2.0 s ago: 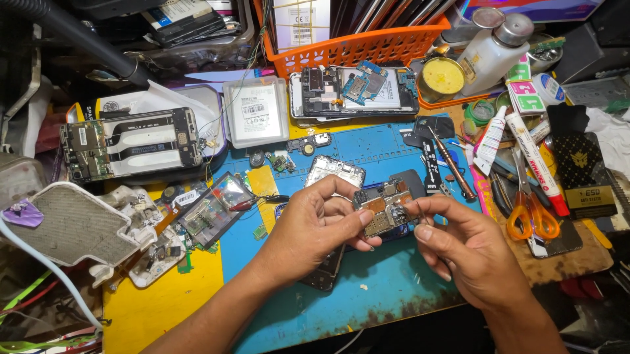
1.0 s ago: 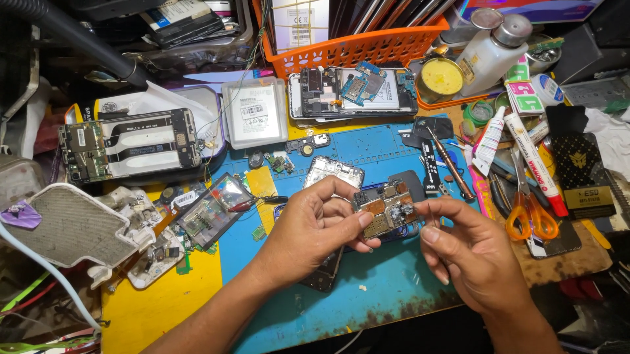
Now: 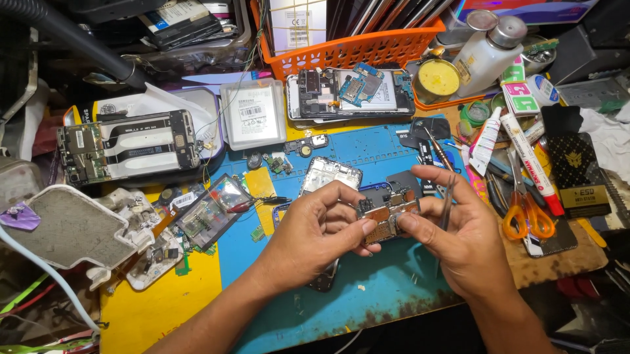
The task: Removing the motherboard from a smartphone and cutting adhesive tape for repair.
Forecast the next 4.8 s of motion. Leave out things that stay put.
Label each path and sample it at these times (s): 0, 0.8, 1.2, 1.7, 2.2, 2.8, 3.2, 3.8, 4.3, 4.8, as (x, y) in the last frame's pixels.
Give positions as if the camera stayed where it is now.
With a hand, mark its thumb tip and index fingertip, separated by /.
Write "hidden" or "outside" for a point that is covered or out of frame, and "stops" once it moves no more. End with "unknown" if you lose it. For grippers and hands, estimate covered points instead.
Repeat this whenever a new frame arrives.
plain metal tweezers: (446, 208) (444, 209) (450, 209) (449, 208) (442, 210) hidden hidden (441, 204) (435, 193) hidden
left hand: (373, 227)/(361, 211) (373, 227)/(364, 211) (373, 226)/(365, 211) (375, 229)/(365, 213) (374, 227)/(366, 212) (373, 225)/(372, 201) (378, 238)/(368, 196) (372, 244)/(366, 199) (373, 246)/(363, 204) (373, 245)/(362, 203)
right hand: (404, 218)/(415, 171) (397, 220)/(417, 167) (406, 221)/(420, 169) (406, 220)/(420, 175) (395, 225)/(416, 172) (404, 239)/(407, 195) (402, 243)/(399, 195) (421, 225)/(423, 189) (439, 199)/(429, 182) (405, 236)/(398, 198)

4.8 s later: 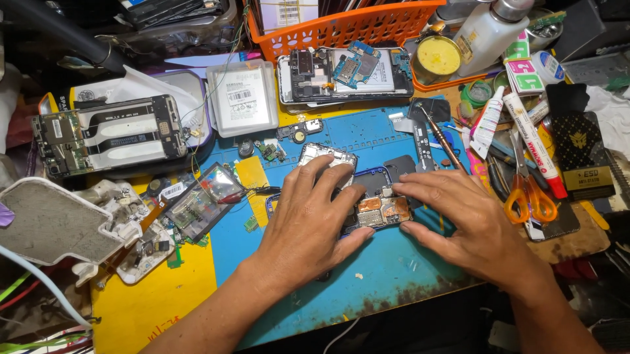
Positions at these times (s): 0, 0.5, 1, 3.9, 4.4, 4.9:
phone motherboard with copper shielding: (382, 207) (382, 209) (383, 208) hidden hidden (391, 224)

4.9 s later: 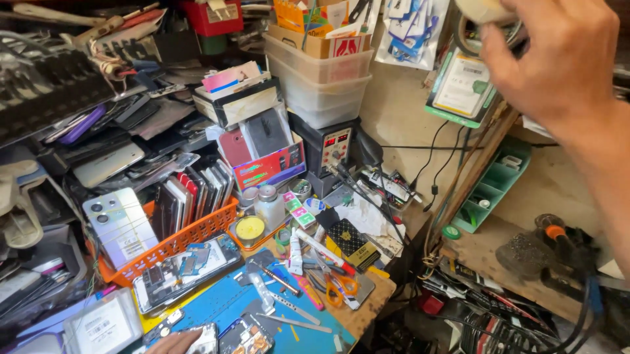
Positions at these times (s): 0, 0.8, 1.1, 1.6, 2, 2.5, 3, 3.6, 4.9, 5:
roll of masking tape: (486, 10) (203, 343) (185, 341) (183, 343) (182, 345) (183, 344) (188, 343) (184, 342) (195, 350) (197, 350)
left hand: outside/(206, 327) outside outside/(213, 352) outside/(216, 353) outside/(220, 353) outside/(213, 352) outside outside/(216, 352) outside/(199, 318) outside/(204, 315)
right hand: (485, 28)/(498, 15) (244, 347)/(223, 331) (227, 337)/(223, 330) (226, 338)/(224, 333) (234, 333)/(233, 344) (227, 340)/(223, 329) (229, 340)/(235, 338) (220, 342)/(219, 336) (327, 299)/(323, 272) (340, 296)/(336, 272)

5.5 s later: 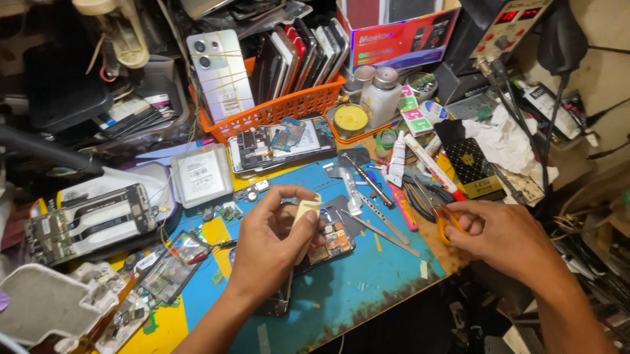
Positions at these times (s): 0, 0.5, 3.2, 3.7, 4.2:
orange-handled scissors: (449, 222) (404, 243) (409, 171) stops
left hand: (315, 214)/(315, 202) (315, 215)/(316, 215) unknown
right hand: (452, 232)/(447, 213) (423, 267)/(416, 223) (430, 345)/(418, 334) (447, 332)/(441, 322) (413, 316)/(416, 311)

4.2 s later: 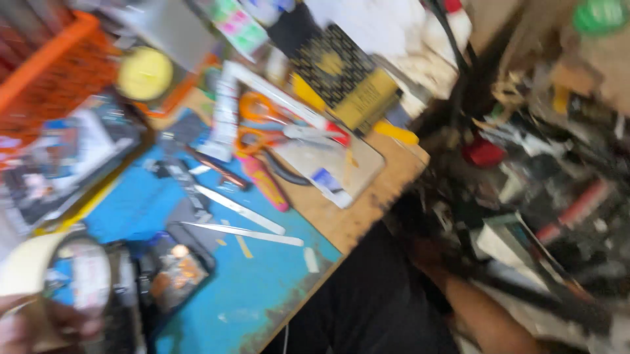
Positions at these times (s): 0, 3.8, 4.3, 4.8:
roll of masking tape: hidden (70, 264) (29, 303) (41, 312)
black-handled scissors: hidden hidden (378, 271) (339, 273)
right hand: (401, 238)/(405, 230) (419, 238)/(423, 232) (385, 288)/(386, 283) (393, 350)/(380, 313)

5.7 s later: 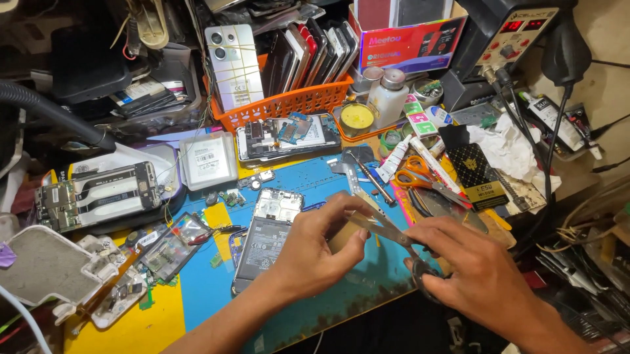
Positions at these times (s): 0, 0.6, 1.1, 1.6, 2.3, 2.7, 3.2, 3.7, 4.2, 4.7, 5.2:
roll of masking tape: (352, 226) (354, 226) (354, 229) (357, 226) (364, 222) (381, 252) (379, 251) (463, 160) (474, 144) (464, 145) (464, 145)
opened phone frame with black battery: (267, 239) (267, 239) (267, 239) (267, 239) (267, 239) (267, 239) (267, 239) (267, 239) (267, 239) (271, 226) (271, 195)
left hand: (362, 235)/(371, 219) (367, 231)/(370, 227) (370, 239)/(373, 226) (371, 238)/(376, 192) (362, 232)/(371, 173) (372, 244)/(393, 209) (373, 245)/(383, 189) (313, 215)/(301, 173) (303, 264)/(254, 193) (288, 259)/(242, 197) (284, 211)/(271, 177)
right hand: (430, 269)/(407, 234) (425, 270)/(400, 239) (404, 259)/(403, 240) (407, 258)/(406, 230) outside (441, 321)/(437, 320) (424, 241)/(423, 219) (489, 158)/(518, 135) (498, 144)/(516, 129) (424, 224)/(427, 202) (350, 256)/(340, 210)

